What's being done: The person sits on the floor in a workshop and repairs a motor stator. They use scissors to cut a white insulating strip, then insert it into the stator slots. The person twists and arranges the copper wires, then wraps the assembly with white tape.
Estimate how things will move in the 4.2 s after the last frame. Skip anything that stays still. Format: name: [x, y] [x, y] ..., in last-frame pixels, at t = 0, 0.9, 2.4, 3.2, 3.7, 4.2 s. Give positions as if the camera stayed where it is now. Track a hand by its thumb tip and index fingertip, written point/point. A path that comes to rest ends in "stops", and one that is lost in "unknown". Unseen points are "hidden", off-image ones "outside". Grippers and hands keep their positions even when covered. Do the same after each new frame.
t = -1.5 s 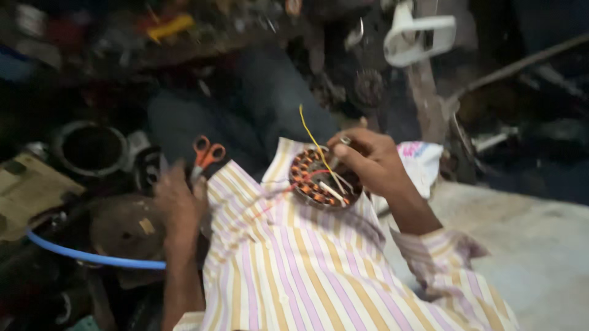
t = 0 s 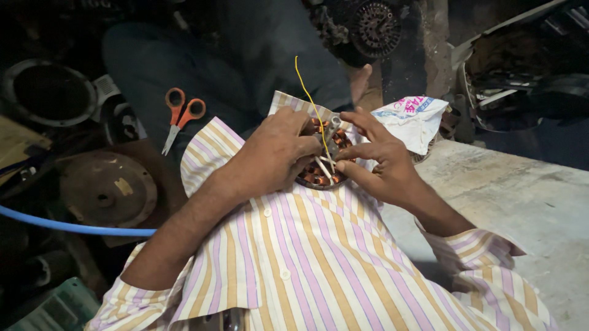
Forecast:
left hand: [313, 157]/[324, 150] [314, 167]/[319, 158] [322, 174]/[324, 166] [314, 175]/[315, 169] [255, 154]/[254, 146] [205, 121]/[198, 98]
right hand: [342, 169]/[338, 156] [340, 179]/[337, 166] [341, 185]/[336, 171] [335, 181]/[335, 171] [338, 185]/[336, 176] [327, 188]/[326, 178]

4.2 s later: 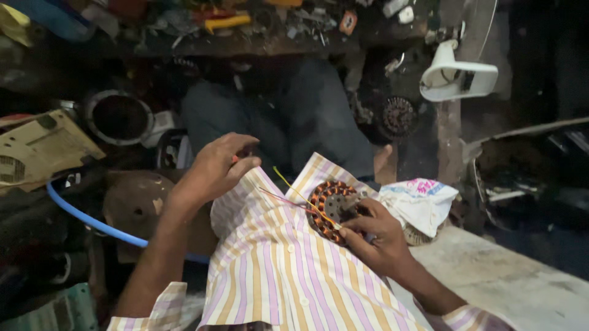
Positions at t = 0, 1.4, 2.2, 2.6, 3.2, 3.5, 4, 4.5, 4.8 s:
copper-wound motor stator with lead wires: [337, 211] [332, 214] [342, 215] [344, 218] [338, 210] [337, 205] [339, 199] [338, 208] [335, 209]
spool of white thread: hidden outside hidden hidden outside [229, 103] [309, 174] [330, 174] [330, 170]
left hand: [257, 162]/[255, 144] [289, 165]/[287, 151] outside outside outside [226, 112]/[239, 91] [310, 186]/[318, 156] [318, 174]/[334, 150] [323, 172]/[335, 146]
right hand: [345, 235]/[345, 226] [341, 243]/[342, 235] [349, 241]/[349, 236] [350, 244]/[351, 239] [345, 236]/[347, 229] [339, 223]/[342, 215] [343, 218]/[344, 207] [350, 202]/[362, 176] [341, 182]/[347, 170]

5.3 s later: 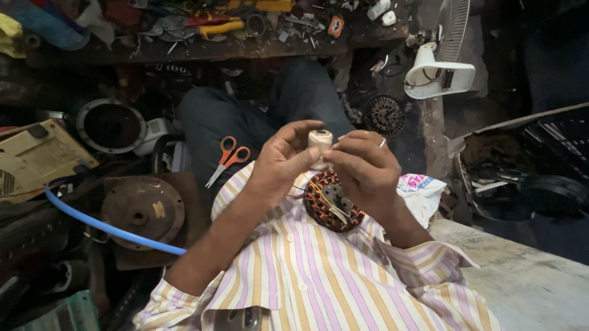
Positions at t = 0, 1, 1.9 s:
spool of white thread: [319, 148] [213, 162] [213, 164]
left hand: [315, 152]/[319, 127] [227, 154]/[227, 146] [222, 159]/[217, 151]
right hand: [333, 158]/[333, 151] [393, 103]/[394, 92] [368, 111]/[384, 88]

